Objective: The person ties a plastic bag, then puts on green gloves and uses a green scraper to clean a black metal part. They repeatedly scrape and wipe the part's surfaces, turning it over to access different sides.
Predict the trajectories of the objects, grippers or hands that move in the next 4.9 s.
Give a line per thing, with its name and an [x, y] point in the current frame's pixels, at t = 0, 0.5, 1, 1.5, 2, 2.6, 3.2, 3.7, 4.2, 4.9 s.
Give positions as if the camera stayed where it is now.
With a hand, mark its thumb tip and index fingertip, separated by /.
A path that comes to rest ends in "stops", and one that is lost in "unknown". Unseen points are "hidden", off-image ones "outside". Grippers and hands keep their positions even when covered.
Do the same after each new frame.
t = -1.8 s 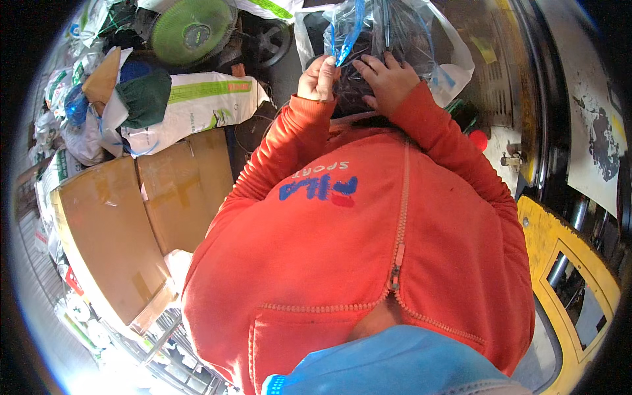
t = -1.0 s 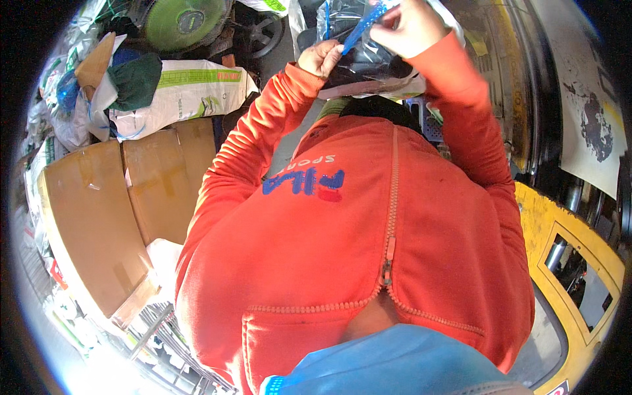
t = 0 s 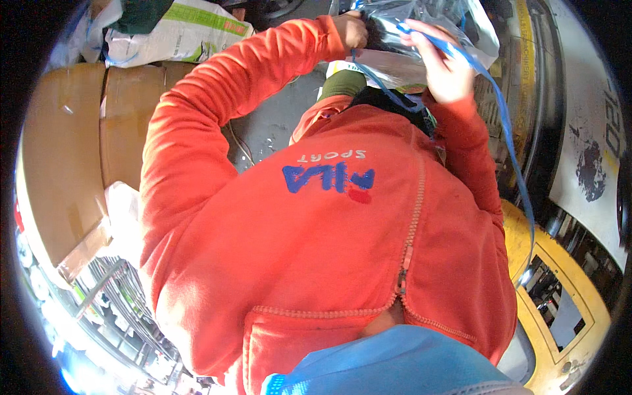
blue plastic string: [464, 59] [392, 40] [391, 40] [400, 41] [382, 69] [360, 67] [379, 73] [387, 77] outside outside
white plastic sack of wrapped black parts: [415, 35] [422, 27] [414, 15] [408, 12] [406, 11] [415, 22] [415, 22] [415, 22] [415, 22] outside
left hand: [349, 56]/[353, 52] [368, 46]/[361, 40] [379, 36]/[369, 31] [374, 40]/[364, 37] [365, 83]/[365, 68] [359, 86]/[350, 85] [367, 65]/[358, 70] [350, 54]/[350, 47] [363, 30]/[368, 56] outside/[375, 4]
right hand: [417, 37]/[409, 23] [376, 64]/[368, 47] [375, 76]/[373, 63] [388, 73]/[390, 64] [384, 70]/[390, 66] [391, 62]/[384, 45] [357, 74]/[365, 64] [375, 78]/[377, 71] outside [365, 4]/outside

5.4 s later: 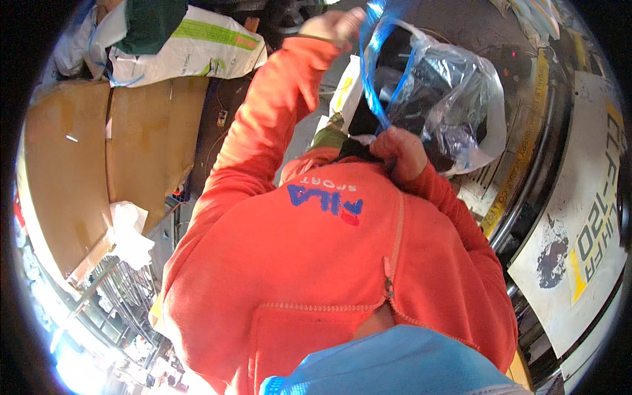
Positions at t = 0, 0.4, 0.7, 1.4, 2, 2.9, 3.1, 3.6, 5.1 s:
blue plastic string: [369, 74] [373, 70] [376, 72] [390, 79] [378, 86] [391, 95] [409, 125] [496, 141] [426, 94]
white plastic sack of wrapped black parts: [434, 99] [435, 95] [437, 97] [443, 99] [416, 96] [435, 102] [435, 102] [435, 102] [417, 100]
left hand: [367, 16]/[357, 32] [384, 39]/[371, 38] [401, 25]/[388, 24] [382, 138]/[383, 150] [410, 118]/[402, 138] [406, 131]/[398, 151] [394, 122]/[386, 141] [393, 77]/[380, 95] [370, 63]/[359, 89]
right hand: [388, 128]/[381, 148] [390, 133]/[387, 153] [392, 126]/[385, 145] [381, 110]/[380, 120] [379, 76]/[383, 66] [409, 86]/[391, 74] [420, 146]/[410, 122] [581, 234]/[583, 224] [485, 138]/[482, 133]

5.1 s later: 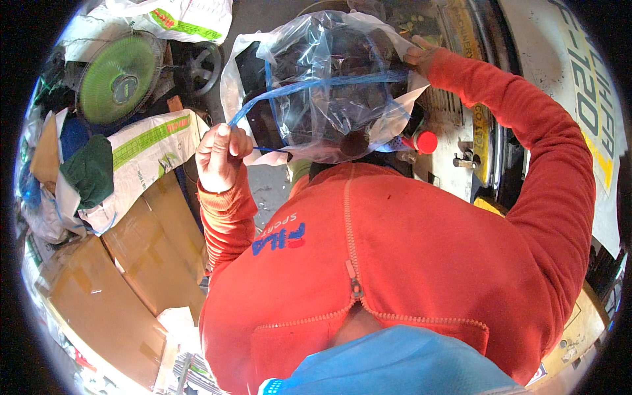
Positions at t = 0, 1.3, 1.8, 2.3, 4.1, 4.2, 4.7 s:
blue plastic string: [316, 84] [320, 64] [348, 53] [340, 56] [235, 62] [216, 5] [156, 120]
white plastic sack of wrapped black parts: [326, 87] [325, 86] [342, 80] [323, 85] [200, 60] [200, 60] [248, 94]
left hand: [218, 127]/[230, 153] [246, 90]/[250, 119] [274, 67]/[272, 93] [259, 65]/[258, 89] [347, 85]/[358, 56] [338, 78]/[350, 52] [257, 72]/[251, 69]
right hand: [420, 71]/[415, 68] [414, 68]/[410, 62] [433, 59]/[422, 52] [427, 59]/[419, 57] outside outside [105, 43]/[115, 47]

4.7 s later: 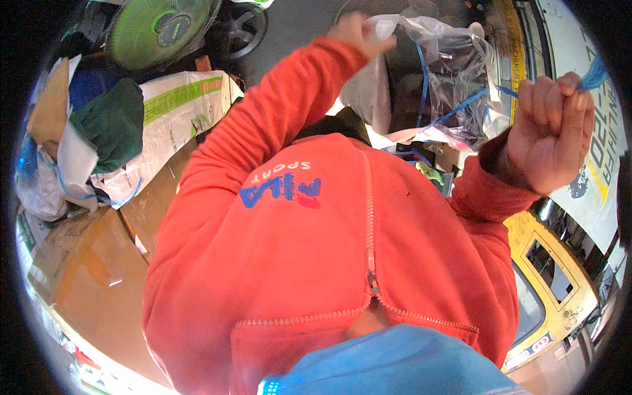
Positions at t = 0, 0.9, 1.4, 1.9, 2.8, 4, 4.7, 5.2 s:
blue plastic string: [484, 94] [415, 97] [435, 95] [427, 58] [448, 69] [428, 63] [438, 74] [374, 43]
white plastic sack of wrapped black parts: [430, 79] [403, 88] [399, 74] [389, 77] [403, 82] [404, 81] [432, 74] [450, 89]
left hand: [405, 54]/[384, 46] [454, 62]/[457, 68] [427, 27]/[421, 22] [417, 46]/[415, 38] [412, 71]/[427, 56] [361, 70]/[373, 64] [381, 89]/[391, 80] [356, 51]/[365, 64]
right hand: [578, 89]/[556, 66] [450, 28]/[441, 15] [409, 93]/[410, 87] [375, 91]/[380, 89] [392, 87]/[389, 82] [354, 92]/[357, 74] [395, 58]/[384, 79] [435, 106]/[428, 90]

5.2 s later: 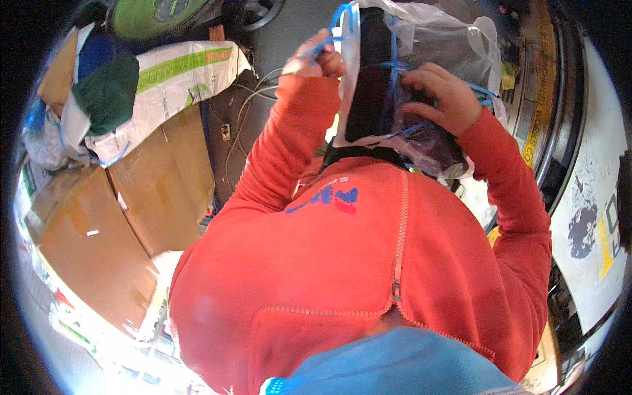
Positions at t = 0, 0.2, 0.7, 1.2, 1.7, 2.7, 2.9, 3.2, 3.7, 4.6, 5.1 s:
blue plastic string: [341, 25] [325, 27] [325, 34] [366, 38] [363, 43] [453, 91] [458, 87] [466, 86] [466, 86] [465, 88] [466, 96]
white plastic sack of wrapped black parts: [420, 84] [423, 82] [425, 83] [435, 78] [449, 98] [448, 93] [447, 88] [440, 83] [437, 85] [460, 106] [451, 104]
left hand: [318, 34]/[326, 48] [304, 34]/[316, 49] [301, 37]/[319, 36] [344, 32]/[348, 39] [356, 52]/[347, 53] [451, 74]/[430, 79] [447, 72]/[426, 75] [455, 75]/[433, 75] [461, 70]/[438, 71] [475, 82]/[450, 77] [488, 45]/[477, 38]
right hand: [412, 106]/[405, 85] [403, 103]/[386, 84] [384, 82]/[359, 69] [370, 78]/[358, 64] [460, 54]/[473, 28] [498, 51]/[518, 31] [536, 117]/[541, 98] [487, 96]/[492, 87] [491, 111]/[499, 102] [434, 110]/[438, 91] [440, 93]/[418, 87]

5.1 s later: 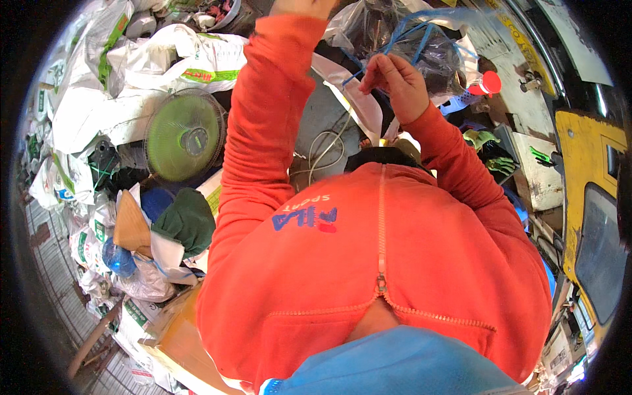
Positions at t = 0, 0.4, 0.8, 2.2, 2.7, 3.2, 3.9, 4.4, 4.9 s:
blue plastic string: [395, 39] [405, 40] [424, 32] [390, 43] [401, 34] [419, 50] [418, 42] [414, 39] [424, 46]
white plastic sack of wrapped black parts: [395, 54] [392, 58] [388, 44] [402, 61] [405, 64] [405, 64] [408, 64] [403, 64] [410, 63]
left hand: [358, 1]/[356, 5] [368, 58]/[368, 55] [389, 55]/[394, 65] [436, 25]/[426, 18] [426, 38]/[415, 34] [420, 45]/[412, 46] [428, 39]/[420, 41] [416, 31]/[413, 33] [425, 41]/[417, 40]
right hand: [385, 56]/[371, 66] [416, 41]/[403, 49] [442, 41]/[430, 41] [420, 24]/[413, 26] [420, 39]/[408, 32] [442, 49]/[440, 42] [431, 35]/[425, 35] [441, 45]/[438, 42] [439, 46]/[437, 42]

